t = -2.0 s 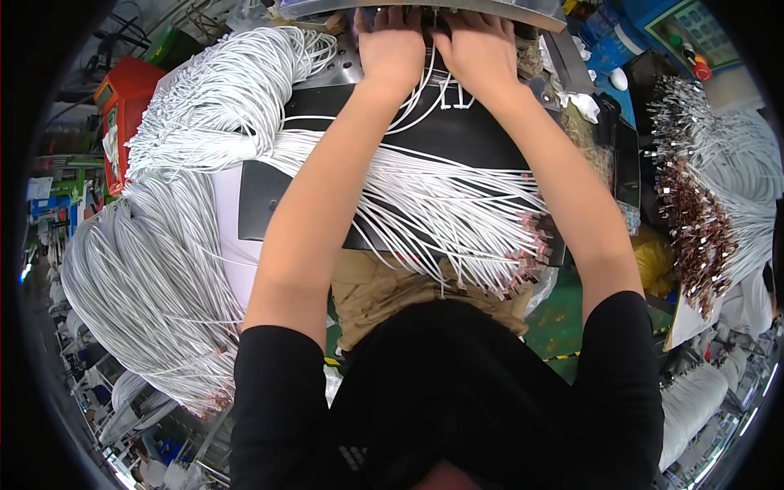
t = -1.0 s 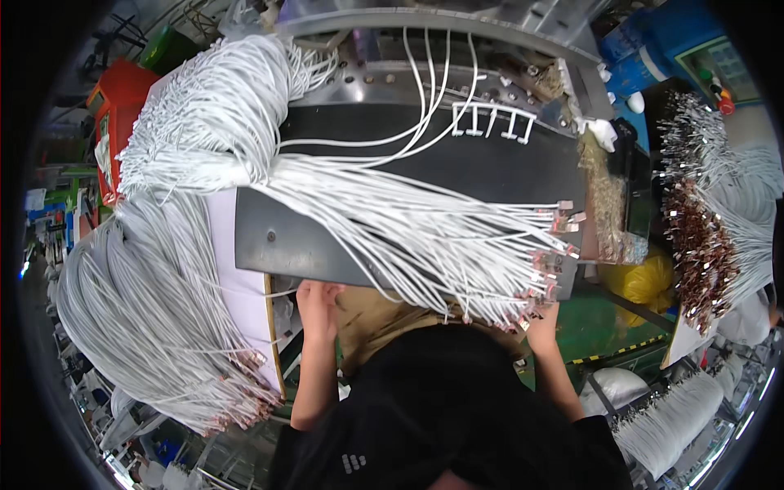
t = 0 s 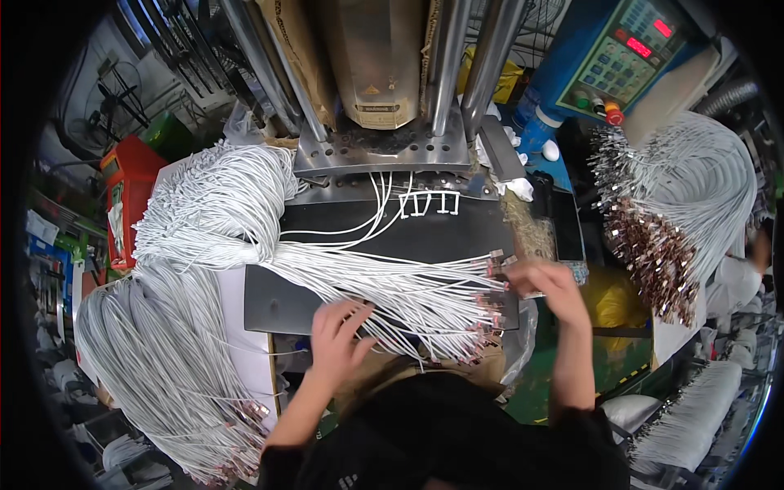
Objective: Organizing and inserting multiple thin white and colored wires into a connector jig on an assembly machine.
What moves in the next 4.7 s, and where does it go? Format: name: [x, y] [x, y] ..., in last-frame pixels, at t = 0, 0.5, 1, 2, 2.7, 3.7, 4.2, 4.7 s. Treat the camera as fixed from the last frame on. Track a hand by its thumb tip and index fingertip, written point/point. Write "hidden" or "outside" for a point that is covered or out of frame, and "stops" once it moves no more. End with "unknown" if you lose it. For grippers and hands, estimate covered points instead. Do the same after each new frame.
bundle of white cables with copper-colored plugs: [386, 292] [396, 281] [411, 284] [397, 274] [411, 293] stops
metal jig bar: hidden hidden hidden [452, 194] [452, 194] [423, 186] [437, 201] [437, 200]
white plastic runner: [429, 202] [563, 307] hidden hidden hidden hidden hidden hidden
set of four white cables: hidden hidden hidden [424, 224] [449, 252] [409, 245] [423, 246] [422, 247]
left hand: [377, 333]/[368, 308] [358, 265]/[358, 242] [409, 271]/[402, 251] [379, 226]/[374, 226] [411, 253]/[401, 261] [423, 210]/[426, 216] [440, 224]/[435, 232] [430, 230]/[424, 238]
right hand: [525, 274]/[514, 281] [569, 289]/[557, 296] [456, 297]/[467, 259] [453, 237]/[451, 223] [468, 242]/[459, 226] [451, 207]/[449, 182] [447, 207]/[438, 205] [450, 212]/[442, 202]

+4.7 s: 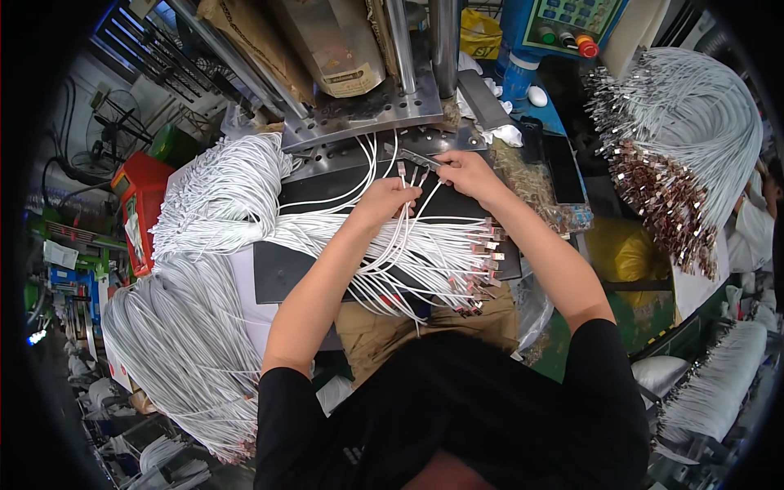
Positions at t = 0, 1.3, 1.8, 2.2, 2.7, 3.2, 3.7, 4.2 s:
metal jig bar: [421, 159] [436, 169] [431, 174] [424, 175] [424, 175] [424, 175] [380, 134] hidden
set of four white cables: [376, 159] [376, 159] [376, 159] [367, 139] [347, 132] hidden hidden hidden
set of four white cables: [410, 206] [417, 210] [416, 215] [421, 216] [421, 216] [421, 216] [380, 179] [366, 162]
left hand: [420, 189]/[416, 199] [421, 186]/[424, 195] [410, 188]/[413, 199] [392, 127]/[376, 132] [384, 146]/[376, 150] [361, 216]/[362, 203] [402, 220]/[391, 224] [386, 126]/[380, 132]
right hand: [438, 170]/[431, 163] [438, 186]/[436, 175] [439, 192]/[440, 184] [422, 119]/[426, 113] [392, 68]/[393, 65] [433, 142]/[430, 125] [420, 131]/[423, 125] [399, 70]/[405, 66]

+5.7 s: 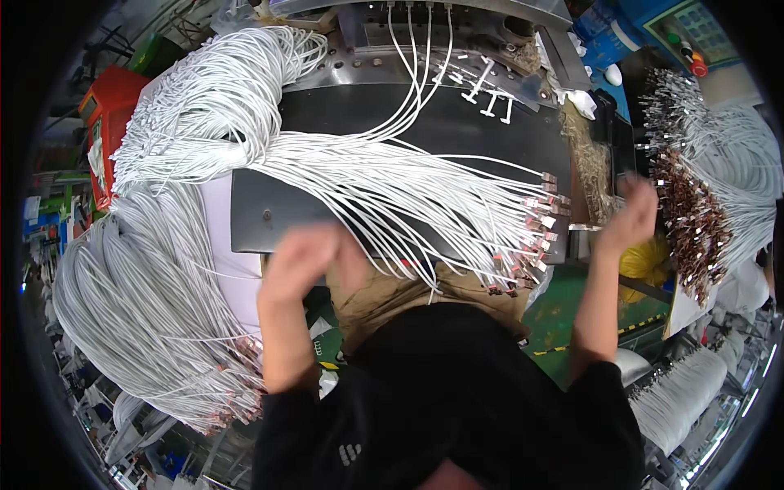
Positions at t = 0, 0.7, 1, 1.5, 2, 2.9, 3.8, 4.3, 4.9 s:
bundle of white cables with copper-colored plugs: [404, 194] [404, 194] [404, 194] [404, 194] [404, 194] [427, 167] [418, 150] [422, 160] [417, 154]
white plastic runner: [488, 96] [488, 96] [488, 96] [488, 96] [488, 96] [605, 242] hidden hidden hidden
left hand: [340, 220]/[356, 240] [321, 247]/[337, 248] [330, 231]/[347, 233] [347, 249]/[353, 252] [326, 226]/[334, 194] [476, 200]/[496, 139] [345, 136]/[334, 118] [386, 116]/[372, 106] [360, 118]/[354, 114]
right hand: [625, 178]/[615, 169] [521, 255]/[524, 241] [536, 238]/[542, 219] [533, 248]/[530, 250] [606, 224]/[584, 230] [621, 227]/[605, 229] [505, 95]/[499, 63] [500, 150]/[491, 114] [499, 139]/[485, 108]

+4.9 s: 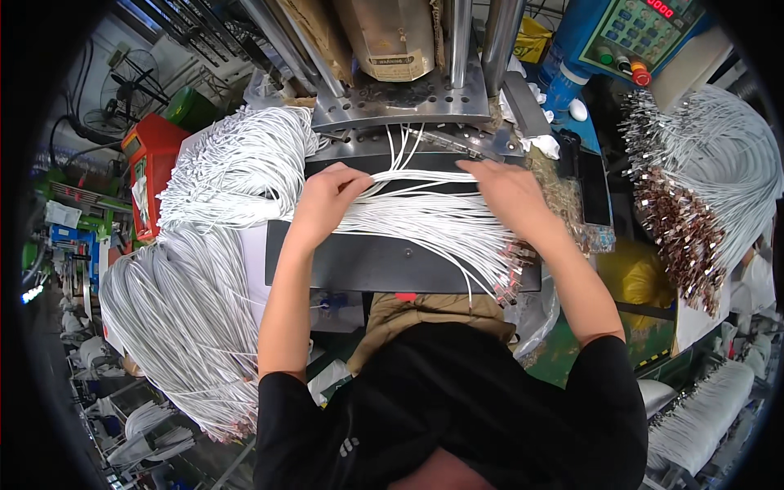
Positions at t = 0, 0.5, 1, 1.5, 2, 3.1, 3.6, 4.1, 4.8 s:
bundle of white cables with copper-colored plugs: [410, 211] [405, 210] [435, 234] stops
metal jig bar: [453, 143] [453, 143] [453, 143] [453, 143] [450, 143] [451, 144] [444, 150] [455, 158] [460, 167]
set of four white cables: hidden hidden [430, 171] [443, 226] [450, 217] [439, 194] [441, 198] [441, 201] [443, 208]
left hand: [368, 184]/[364, 182] [373, 186]/[371, 183] [374, 193]/[362, 186] [429, 248]/[420, 254] [456, 225]/[465, 241] [460, 181]/[459, 188] [463, 180]/[465, 192] [462, 182]/[463, 195] [459, 190]/[448, 200]
right hand: [479, 193]/[465, 169] [457, 187]/[450, 161] [486, 169]/[478, 155] [483, 203]/[470, 191] [475, 176]/[468, 157] [473, 159]/[460, 160] [468, 161]/[463, 155] [465, 175]/[459, 164] [464, 187]/[466, 172]

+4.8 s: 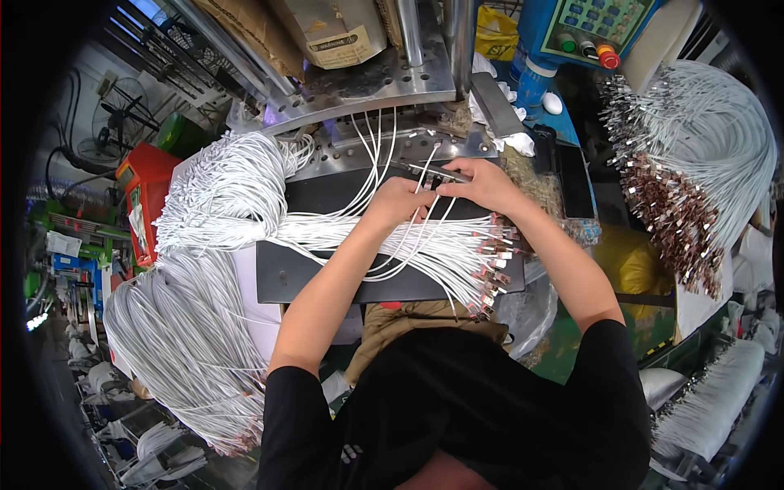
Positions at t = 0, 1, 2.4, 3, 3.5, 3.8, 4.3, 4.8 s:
metal jig bar: [435, 173] [435, 172] [436, 174] [436, 184] [426, 184] [426, 184] [423, 183] [380, 106]
set of four white cables: [379, 147] [379, 147] [379, 147] [379, 147] [361, 138] [328, 129] hidden hidden
set of four white cables: [424, 214] [414, 217] [433, 215] [429, 229] [429, 229] [429, 229] [426, 223] [381, 155]
left hand: [438, 196]/[429, 206] [408, 195]/[398, 208] [425, 206]/[414, 204] [414, 171]/[401, 168] [385, 131]/[378, 140] [321, 152]/[320, 146] [420, 258]/[421, 239] [406, 197]/[394, 199]
right hand: [443, 193]/[444, 177] [445, 193]/[445, 170] [447, 194]/[447, 177] [447, 174]/[450, 164] [395, 68]/[401, 62] [403, 69]/[411, 63] [461, 177]/[459, 155] [418, 102]/[422, 94]

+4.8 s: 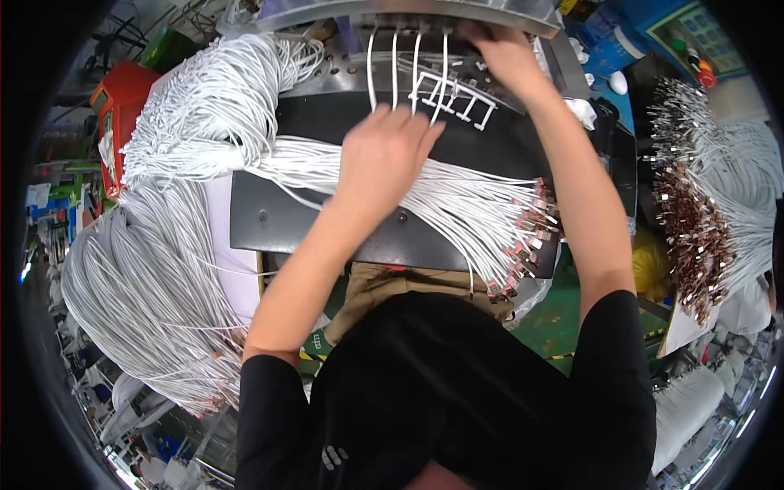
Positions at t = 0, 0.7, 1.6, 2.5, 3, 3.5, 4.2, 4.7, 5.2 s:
bundle of white cables with copper-colored plugs: [429, 192] [429, 192] [429, 192] [429, 192] [429, 192] [427, 182] [432, 165] [405, 163] [405, 163]
white plastic runner: [453, 100] [453, 100] [453, 100] [453, 100] [453, 100] [483, 137] hidden hidden hidden
set of four white cables: hidden hidden hidden hidden hidden hidden hidden [412, 97] [470, 193]
left hand: [431, 137]/[416, 138] [401, 46]/[393, 35] [369, 262]/[377, 274] [307, 257]/[317, 261] [391, 299]/[384, 280] [416, 199]/[418, 150] [435, 193]/[417, 176] [318, 103]/[317, 104] [460, 198]/[454, 221]
right hand: [464, 28]/[468, 22] [426, 30]/[428, 5] [632, 191]/[615, 192] [502, 286]/[509, 254] [568, 252]/[557, 261] [518, 158]/[498, 156] [475, 220]/[494, 164] [489, 151]/[484, 127] [513, 157]/[510, 136]

